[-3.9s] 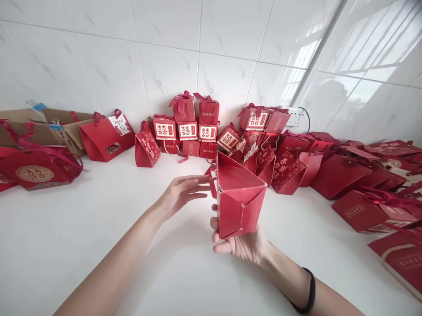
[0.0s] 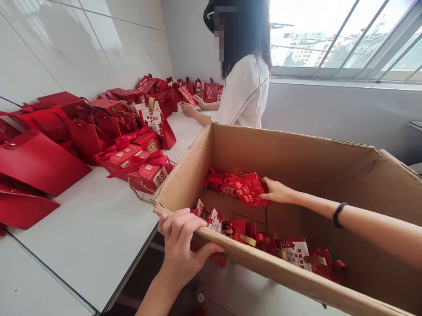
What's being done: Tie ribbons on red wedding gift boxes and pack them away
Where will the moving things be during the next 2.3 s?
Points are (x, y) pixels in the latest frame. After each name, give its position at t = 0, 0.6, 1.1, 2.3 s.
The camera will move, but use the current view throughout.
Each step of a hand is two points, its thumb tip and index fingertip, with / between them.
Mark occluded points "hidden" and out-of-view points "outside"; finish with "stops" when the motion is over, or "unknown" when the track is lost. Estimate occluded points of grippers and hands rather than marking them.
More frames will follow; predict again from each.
red floral triangular gift box with gold characters: (251, 189) (266, 200) (247, 192) hidden
left hand: (220, 241)/(204, 225) (221, 245)/(205, 226) (214, 244)/(207, 227) (226, 244)/(216, 221)
right hand: (261, 195)/(262, 188) (275, 205)/(273, 198) (255, 194)/(254, 188) unknown

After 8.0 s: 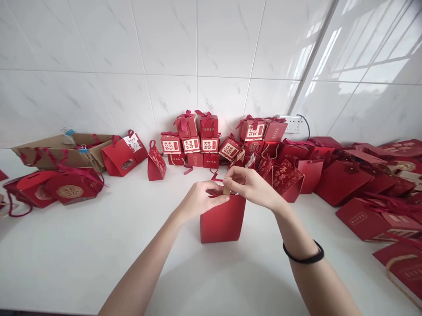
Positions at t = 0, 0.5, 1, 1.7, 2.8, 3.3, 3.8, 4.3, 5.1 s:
red gift box with window and gold strap: (222, 217) (224, 217) (221, 218) (226, 236) (215, 223) (214, 222) (216, 221) (218, 223) (235, 200)
left hand: (228, 200)/(226, 201) (226, 198)/(224, 200) (222, 199)/(227, 208) (222, 201)/(222, 205) (210, 186)/(211, 195) (209, 186)/(210, 196) (210, 188)/(213, 195) (209, 189)/(210, 199) (154, 193)/(128, 183)
right hand: (223, 183)/(227, 188) (226, 181)/(227, 188) (227, 180)/(225, 188) (235, 187)/(233, 192) (217, 196)/(216, 197) (218, 198)/(219, 202) (218, 195)/(217, 197) (212, 198)/(219, 201) (237, 182)/(242, 185)

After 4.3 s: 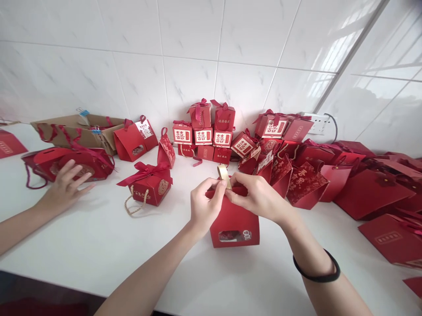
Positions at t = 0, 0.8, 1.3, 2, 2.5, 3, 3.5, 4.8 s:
red gift box with window and gold strap: (235, 219) (248, 197) (252, 200) (272, 192) stops
small red gift box with gold rope handles: (152, 186) (153, 190) (211, 169) (223, 191) (227, 196) stops
red satin ribbon: (148, 173) (150, 175) (211, 161) (225, 184) (228, 191) (228, 192) (228, 188) (232, 191)
left hand: (224, 182)/(225, 193) (163, 179)/(138, 167) (216, 179)/(192, 153) (215, 180)/(206, 170) (216, 184)/(213, 179) (214, 181)/(212, 177) (223, 188)/(215, 175) (221, 182)/(217, 188)
right hand: (228, 192)/(234, 195) (252, 178)/(257, 181) (241, 173)/(245, 168) (237, 182)/(244, 194) (245, 191)/(245, 197) (248, 190)/(245, 197) (240, 195)/(239, 198) (246, 192)/(243, 198)

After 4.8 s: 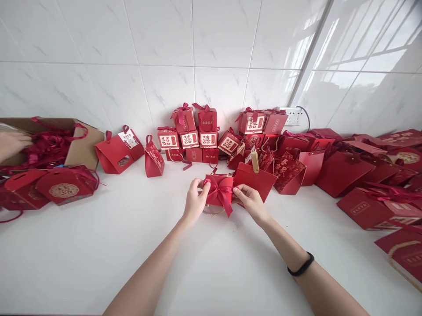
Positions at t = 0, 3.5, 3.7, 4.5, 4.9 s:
small red gift box with gold rope handles: (218, 193) (241, 246) (230, 243) (164, 267) (161, 271)
red satin ribbon: (220, 189) hidden hidden (169, 248) (161, 244)
right hand: (233, 187)/(232, 194) (267, 252)/(234, 241) (269, 248)/(235, 233) (197, 267)/(205, 231) (181, 263)/(191, 256)

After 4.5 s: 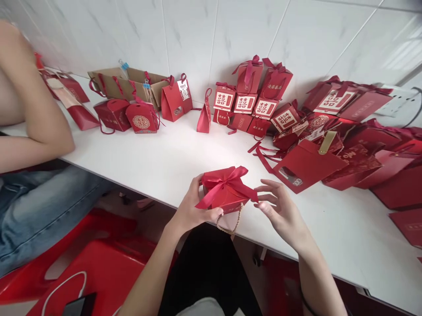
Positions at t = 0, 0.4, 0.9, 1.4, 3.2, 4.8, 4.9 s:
small red gift box with gold rope handles: (223, 193) (223, 194) (234, 187) (223, 186) (228, 188) (213, 177) (215, 179)
red satin ribbon: (228, 183) (224, 177) (227, 148) (225, 177) (229, 171) hidden (266, 189)
left hand: (223, 207)/(212, 175) (221, 196)/(217, 175) (210, 175)/(232, 175) (223, 201)/(218, 175) (229, 207)/(222, 173) (221, 195)/(193, 165) (222, 196)/(194, 166)
right hand: (253, 200)/(257, 182) (245, 193)/(246, 192) (264, 194)/(257, 169) (241, 180)/(252, 194) (236, 175)/(234, 180) unknown

